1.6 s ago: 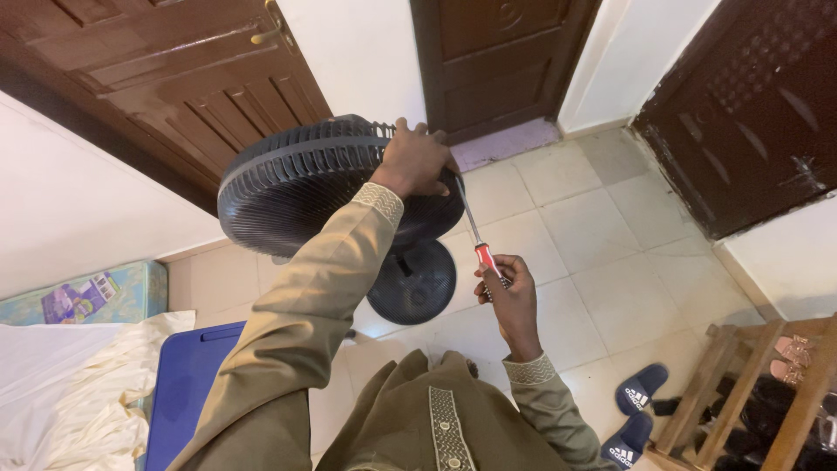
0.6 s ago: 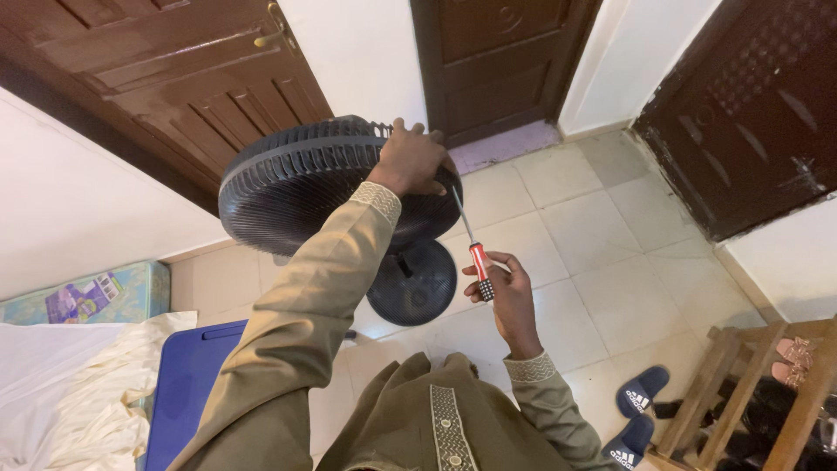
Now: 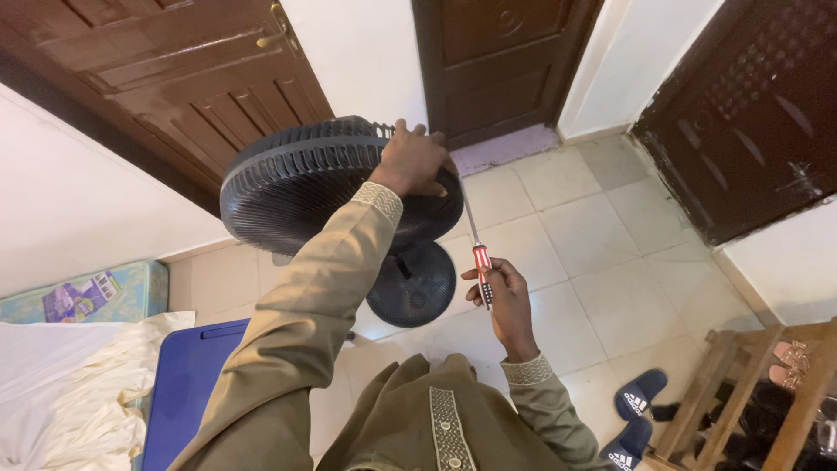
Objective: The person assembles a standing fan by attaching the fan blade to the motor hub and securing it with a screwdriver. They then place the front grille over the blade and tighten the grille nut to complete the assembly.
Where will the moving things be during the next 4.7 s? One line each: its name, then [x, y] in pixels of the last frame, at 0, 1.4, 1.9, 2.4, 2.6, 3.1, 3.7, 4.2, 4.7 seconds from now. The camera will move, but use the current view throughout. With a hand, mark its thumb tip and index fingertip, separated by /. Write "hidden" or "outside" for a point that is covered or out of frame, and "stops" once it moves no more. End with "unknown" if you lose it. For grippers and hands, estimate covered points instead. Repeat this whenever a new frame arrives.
red and white handled screwdriver: [477, 245] [362, 264] [295, 317] [195, 348] [174, 366] outside outside hidden hidden
left hand: [443, 197]/[452, 173] [388, 286]/[386, 271] [331, 327]/[322, 314] [255, 365]/[248, 345] [243, 380]/[233, 363] [230, 458]/[225, 457] [236, 451]/outside [280, 269]/[247, 230] [294, 191]/[281, 154]
right hand: [488, 265]/[477, 264] [394, 300]/[387, 287] [340, 341]/[336, 332] [261, 356]/[260, 347] [242, 368]/[243, 356] outside [292, 372]/[299, 360] [269, 236]/[269, 210] [359, 172]/[368, 135]

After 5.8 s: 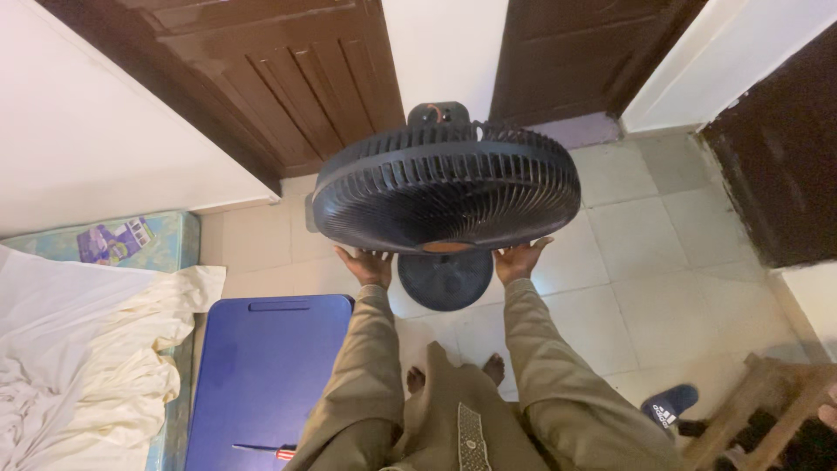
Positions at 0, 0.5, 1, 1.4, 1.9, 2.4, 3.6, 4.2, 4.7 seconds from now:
black standing fan: [446, 191] [450, 195] [450, 186] [440, 181] [411, 186] [391, 187] [374, 181] [379, 180] [395, 182]
left hand: [329, 247]/[360, 228] [346, 247]/[372, 236] [318, 238]/[300, 220] [351, 222]/[316, 204] [300, 190]/[292, 168] [282, 142]/[296, 128] [266, 125]/[330, 111] [268, 128]/[331, 111] [264, 113]/[301, 99]
right hand: [561, 234]/[523, 215] [545, 235]/[518, 231] [616, 188]/[582, 167] [579, 203]/[568, 177] [528, 254]/[539, 220] [478, 308]/[498, 266] [429, 353]/[438, 298] [432, 351]/[447, 292] [446, 335]/[490, 282]

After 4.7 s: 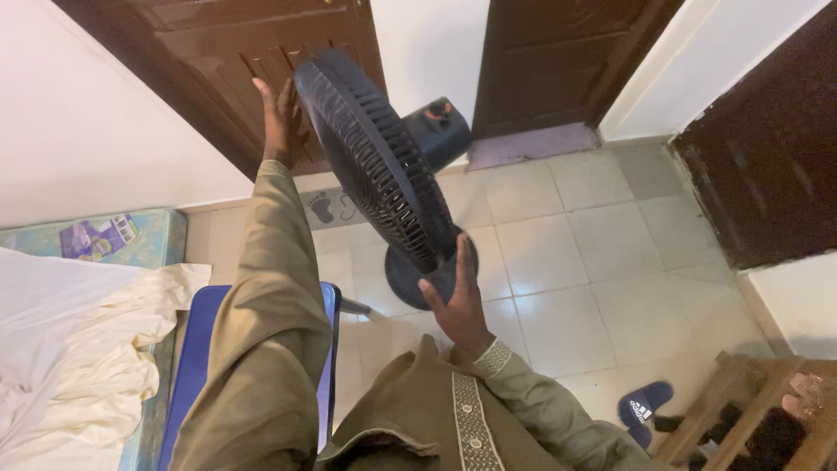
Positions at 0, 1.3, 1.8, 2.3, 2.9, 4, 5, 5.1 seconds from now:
black standing fan: [379, 162] [420, 165] [429, 169] [456, 161] [467, 160] [490, 142] [478, 145] [475, 147]
left hand: [254, 84]/[290, 79] [286, 171]/[297, 147] [290, 197]/[302, 175] [317, 249]/[339, 220] [356, 281]/[373, 246] [395, 266]/[417, 240] [381, 275]/[401, 238] [378, 278]/[395, 239]
right hand: [423, 284]/[464, 236] [526, 196]/[549, 181] [523, 193]/[549, 178] [570, 136]/[567, 127] [577, 123]/[551, 114] [586, 81]/[541, 80] [582, 104]/[547, 94] [578, 109]/[542, 96]

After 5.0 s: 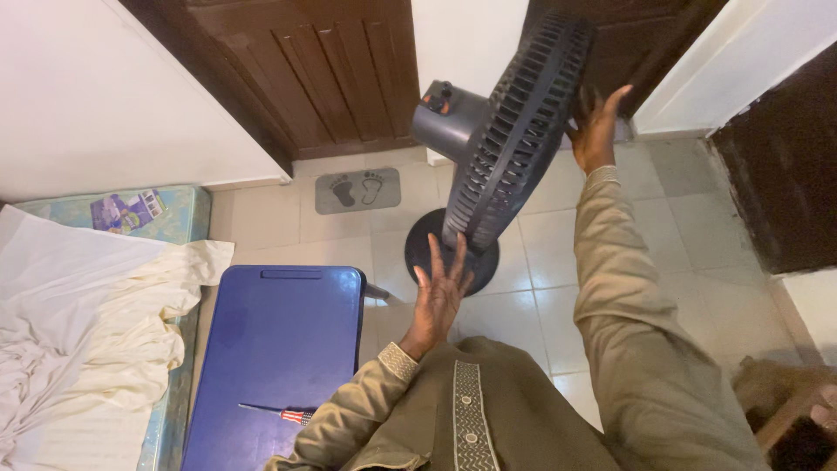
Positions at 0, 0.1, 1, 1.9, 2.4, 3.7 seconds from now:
black standing fan: [517, 136] [513, 138] [521, 149] [465, 153] [452, 158] [468, 166]
left hand: [412, 271]/[432, 231] [410, 274]/[426, 233] [452, 308]/[455, 255] [367, 242]/[351, 213] [317, 204]/[330, 178] [376, 230]/[352, 204]
right hand: [632, 93]/[590, 81] [627, 99]/[584, 84] [639, 41]/[615, 14] [609, 114]/[585, 90] [591, 183]/[574, 147] [601, 127]/[596, 102]

